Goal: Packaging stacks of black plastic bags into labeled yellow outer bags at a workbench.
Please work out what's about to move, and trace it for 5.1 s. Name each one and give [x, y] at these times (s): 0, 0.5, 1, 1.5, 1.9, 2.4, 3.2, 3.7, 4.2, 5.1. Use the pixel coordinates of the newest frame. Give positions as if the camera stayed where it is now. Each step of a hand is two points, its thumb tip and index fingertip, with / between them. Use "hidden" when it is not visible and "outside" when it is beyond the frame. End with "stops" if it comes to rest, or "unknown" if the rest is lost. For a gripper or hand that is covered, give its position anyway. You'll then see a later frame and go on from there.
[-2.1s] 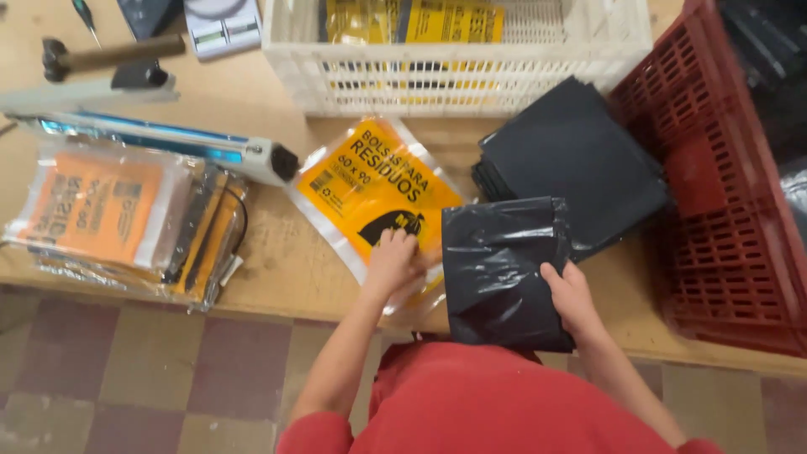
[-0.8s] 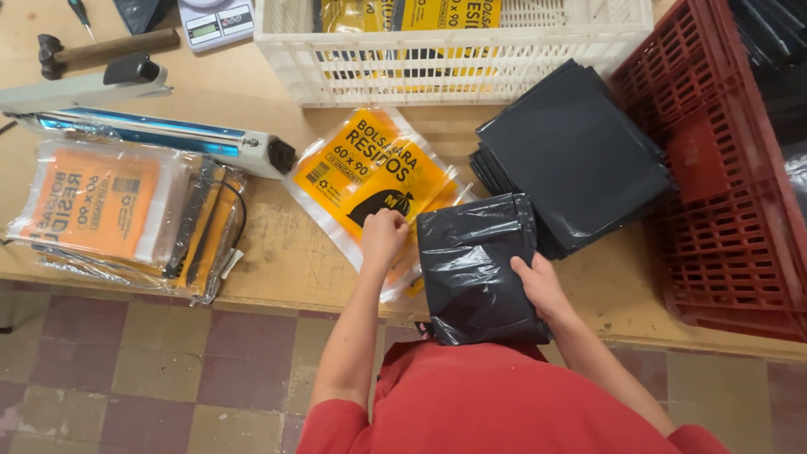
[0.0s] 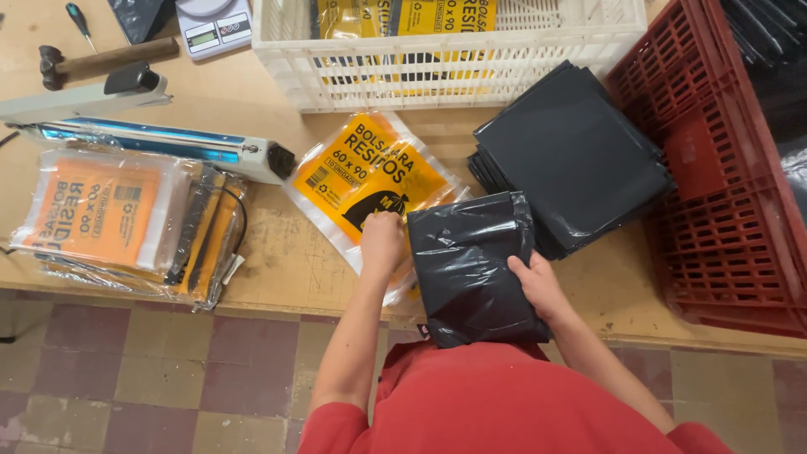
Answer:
folded black plastic bags: [477, 269] [473, 270] [442, 282] [427, 274] [432, 279] [409, 260] hidden hidden hidden hidden
yellow labeled outer bag: [375, 193] [373, 191] [373, 191] [369, 189] [388, 215] [416, 221] outside [375, 5] stops
folded black plastic bags: hidden hidden hidden hidden hidden hidden [578, 157] [565, 164] [462, 281] [481, 286]
yellow labeled outer bag: hidden hidden hidden hidden hidden hidden [418, 204] [418, 204] [418, 204] [400, 201]
left hand: [399, 226]/[400, 231] [404, 218]/[399, 225] [408, 218]/[409, 215] [361, 255]/[350, 245] [375, 311]/[378, 307] [436, 287]/[387, 249] outside [417, 188]/[447, 209] [442, 258]/[451, 247] [409, 231]/[410, 236]
right hand: [513, 256]/[509, 247] [506, 255]/[505, 247] [452, 255]/[446, 245] [439, 185]/[446, 185] [461, 220]/[475, 235] [453, 250]/[461, 266] [527, 235]/[533, 204] [526, 225]/[518, 220] [471, 268]/[483, 217] [512, 271]/[511, 270]

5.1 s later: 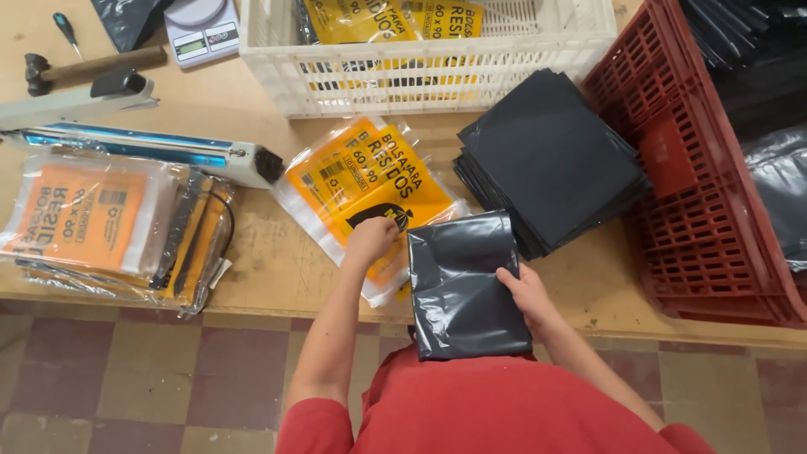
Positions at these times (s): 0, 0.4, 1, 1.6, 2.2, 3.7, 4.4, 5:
folded black plastic bags: [467, 285] [450, 294] [419, 285] [429, 288] [411, 224] hidden hidden hidden
yellow labeled outer bag: [385, 202] [382, 198] [371, 199] [400, 236] [406, 206] [371, 16] stops
folded black plastic bags: hidden hidden hidden hidden [579, 144] [445, 259] [477, 262] [471, 281]
left hand: [395, 232]/[396, 237] [411, 241]/[402, 231] [372, 264]/[349, 259] [383, 328]/[383, 329] [366, 233]/[372, 215] [421, 240]/[426, 229] [400, 244]/[395, 240] [396, 233]/[398, 235]
right hand: [496, 269]/[496, 268] [469, 272]/[469, 269] [450, 203]/[452, 204] [479, 270]/[488, 278] [508, 222]/[496, 241] [464, 260]/[470, 230] [520, 252]/[517, 240] [513, 271]/[513, 255]

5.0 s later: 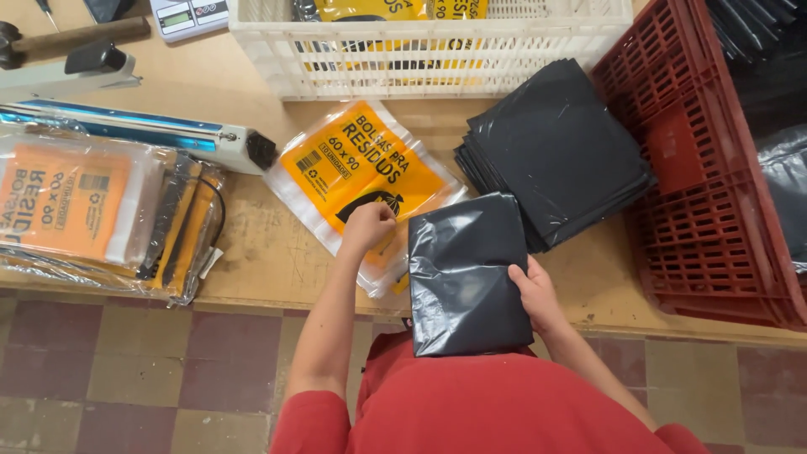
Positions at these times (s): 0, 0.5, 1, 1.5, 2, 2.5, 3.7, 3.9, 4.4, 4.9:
folded black plastic bags: [469, 274] [450, 272] [423, 269] [433, 278] [429, 226] outside hidden hidden hidden hidden
yellow labeled outer bag: [362, 183] [364, 182] [356, 181] [396, 222] [423, 207] outside outside stops
folded black plastic bags: hidden hidden hidden hidden [572, 152] [572, 152] [447, 252] [461, 239] [489, 251] [477, 257]
yellow labeled outer bag: hidden hidden hidden hidden [413, 191] [413, 191] [413, 191] [413, 191] [365, 190] [365, 197]
left hand: [393, 224]/[395, 225] [394, 227]/[387, 222] [372, 243]/[375, 236] [391, 329]/[385, 332] [362, 264]/[376, 236] outside [426, 233]/[430, 218] [385, 220]/[387, 213] [402, 235]/[376, 203] [389, 227]/[389, 231]
right hand: [511, 265]/[512, 247] [487, 258]/[485, 243] [441, 193]/[445, 196] [484, 270]/[492, 277] [469, 239]/[467, 263] [512, 227]/[519, 199] [469, 229]/[476, 195] [497, 226]/[496, 222] [532, 237]/[524, 228] [513, 245]/[509, 226]

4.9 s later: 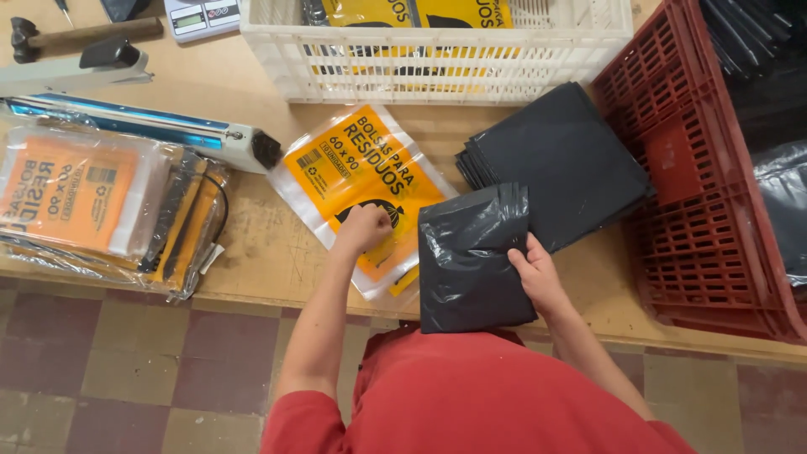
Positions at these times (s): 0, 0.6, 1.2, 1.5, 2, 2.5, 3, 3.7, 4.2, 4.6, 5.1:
folded black plastic bags: [475, 259] [461, 270] [445, 269] [414, 275] [405, 266] [429, 278] hidden hidden hidden hidden hidden
yellow labeled outer bag: [366, 192] [366, 189] [362, 182] [363, 183] [360, 180] [417, 242] [437, 209] outside outside stops
folded black plastic bags: hidden hidden hidden hidden hidden hidden [572, 163] [572, 163] [531, 170] [447, 249] [475, 236]
yellow labeled outer bag: hidden hidden hidden hidden hidden [368, 169] [368, 169] [368, 169] [368, 169] [368, 169] [367, 198]
left hand: [389, 226]/[389, 231] [387, 220]/[389, 224] [398, 214]/[390, 217] [393, 222]/[393, 219] [340, 259]/[321, 244] [380, 325]/[376, 316] [394, 243]/[398, 214] outside [423, 176]/[430, 193] [416, 225]/[422, 212] [389, 231]/[373, 198]
right hand: [511, 248]/[507, 229] [498, 260]/[497, 236] [483, 263]/[480, 241] [443, 246]/[437, 228] [430, 194]/[428, 201] [489, 286]/[491, 295] [481, 217]/[475, 234] [508, 227]/[519, 200] [489, 232]/[486, 223] [463, 242]/[478, 197] [511, 227]/[505, 220]

